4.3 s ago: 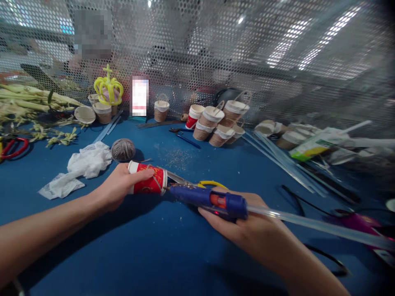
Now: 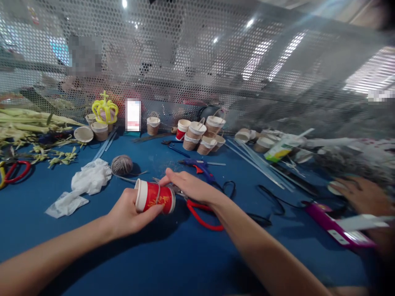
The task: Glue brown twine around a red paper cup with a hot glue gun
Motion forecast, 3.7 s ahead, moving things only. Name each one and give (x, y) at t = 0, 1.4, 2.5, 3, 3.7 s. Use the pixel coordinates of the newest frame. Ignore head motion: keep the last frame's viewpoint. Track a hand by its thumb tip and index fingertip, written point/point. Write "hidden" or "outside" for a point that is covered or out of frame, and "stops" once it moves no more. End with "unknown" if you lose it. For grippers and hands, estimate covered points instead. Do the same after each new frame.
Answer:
red paper cup with gold print: (155, 197) (149, 214) (156, 206) (157, 212) (158, 211)
ball of brown twine: (122, 166) (142, 155) (156, 150) stops
left hand: (161, 207)/(161, 213) (156, 217)/(156, 225) (166, 202)/(165, 204) (166, 213)/(165, 209) (164, 218)/(162, 214)
right hand: (165, 169)/(159, 188) (156, 147)/(155, 145) (182, 177)/(180, 181) (173, 172)/(173, 179) (172, 174)/(174, 181)

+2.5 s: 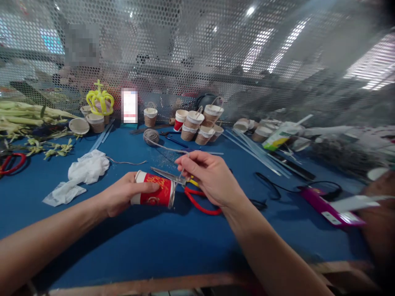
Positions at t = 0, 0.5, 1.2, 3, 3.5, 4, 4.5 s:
red paper cup with gold print: (154, 190) (155, 197) (156, 195) (150, 188) (149, 185) (148, 178) (149, 179)
left hand: (163, 185)/(162, 188) (163, 197)/(163, 194) (161, 200)/(159, 198) (151, 179)/(156, 177) (147, 173)/(153, 172) (153, 183)/(153, 175) (154, 187)/(157, 179)
right hand: (179, 159)/(177, 164) (170, 157)/(170, 163) (170, 160)/(171, 167) (158, 176)/(158, 182) (154, 181)/(161, 182) (174, 163)/(174, 173) (171, 179)/(170, 180)

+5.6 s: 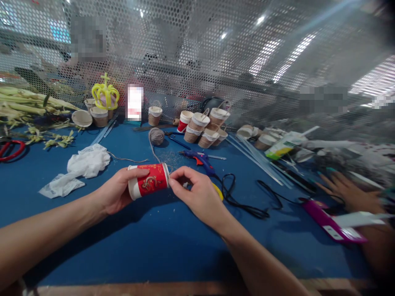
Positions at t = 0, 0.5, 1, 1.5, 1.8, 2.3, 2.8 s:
red paper cup with gold print: (149, 181) (151, 178) (156, 168) (158, 180) (159, 178) (155, 177) (152, 172)
left hand: (151, 171)/(157, 170) (152, 168)/(158, 170) (162, 156)/(163, 163) (166, 175)/(169, 177) (169, 188)/(168, 188) (165, 177)/(165, 180) (161, 169)/(160, 172)
right hand: (173, 181)/(172, 184) (174, 179)/(177, 185) (179, 172)/(179, 177) (181, 171)/(180, 173) (177, 182)/(161, 171) (198, 153)/(195, 156) (206, 161)/(206, 156)

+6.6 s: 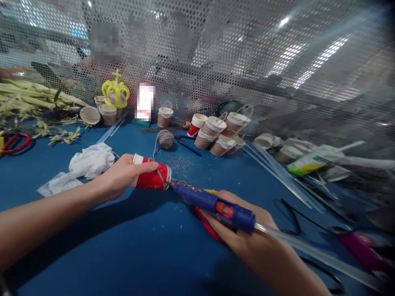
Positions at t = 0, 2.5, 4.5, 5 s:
blue hot glue gun: (216, 208) (227, 201) (226, 203) (227, 199)
left hand: (162, 164)/(162, 174) (164, 174)/(162, 181) (164, 170)/(160, 178) (164, 179)/(151, 191)
right hand: (212, 209)/(201, 210) (221, 198)/(211, 204) (220, 202)/(208, 207) (220, 197)/(211, 204)

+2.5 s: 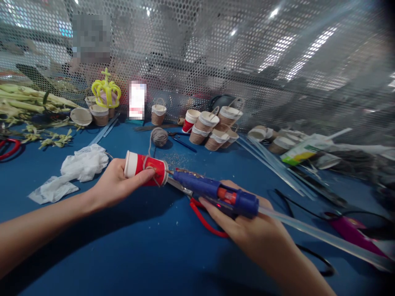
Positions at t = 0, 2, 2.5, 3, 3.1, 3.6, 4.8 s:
red paper cup with gold print: (146, 169) (145, 169) (148, 171) (148, 172) (147, 171) (150, 175) (153, 191)
blue hot glue gun: (218, 194) (217, 197) (219, 192) (229, 177) (233, 162) (200, 157) hidden
left hand: (156, 171)/(155, 179) (156, 168)/(153, 176) (156, 176)/(144, 189) (156, 177)/(149, 187) (155, 175)/(149, 184) (157, 179)/(154, 186) (162, 184)/(159, 191)
right hand: (212, 191)/(204, 199) (211, 196)/(200, 202) (212, 191)/(203, 198) (210, 180)/(219, 195) (214, 171)/(220, 184) (203, 159)/(209, 172) (183, 152)/(185, 157)

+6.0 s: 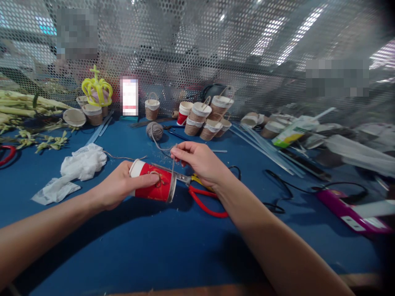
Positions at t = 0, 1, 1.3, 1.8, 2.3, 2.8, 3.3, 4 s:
red paper cup with gold print: (153, 182) (152, 180) (151, 179) (147, 172) (145, 168) (145, 165) (150, 175) (154, 181)
left hand: (162, 178)/(161, 180) (160, 177)/(161, 179) (158, 177)/(158, 180) (151, 159)/(154, 163) (147, 154)/(154, 154) (152, 160)/(155, 161) (158, 172)/(158, 175) (163, 179)/(162, 185)
right hand: (170, 149)/(173, 156) (169, 153)/(170, 158) (167, 155)/(169, 162) (169, 162)/(173, 172) (158, 167)/(165, 166) (165, 156)/(170, 164) (182, 165)/(175, 165) (198, 145)/(186, 155)

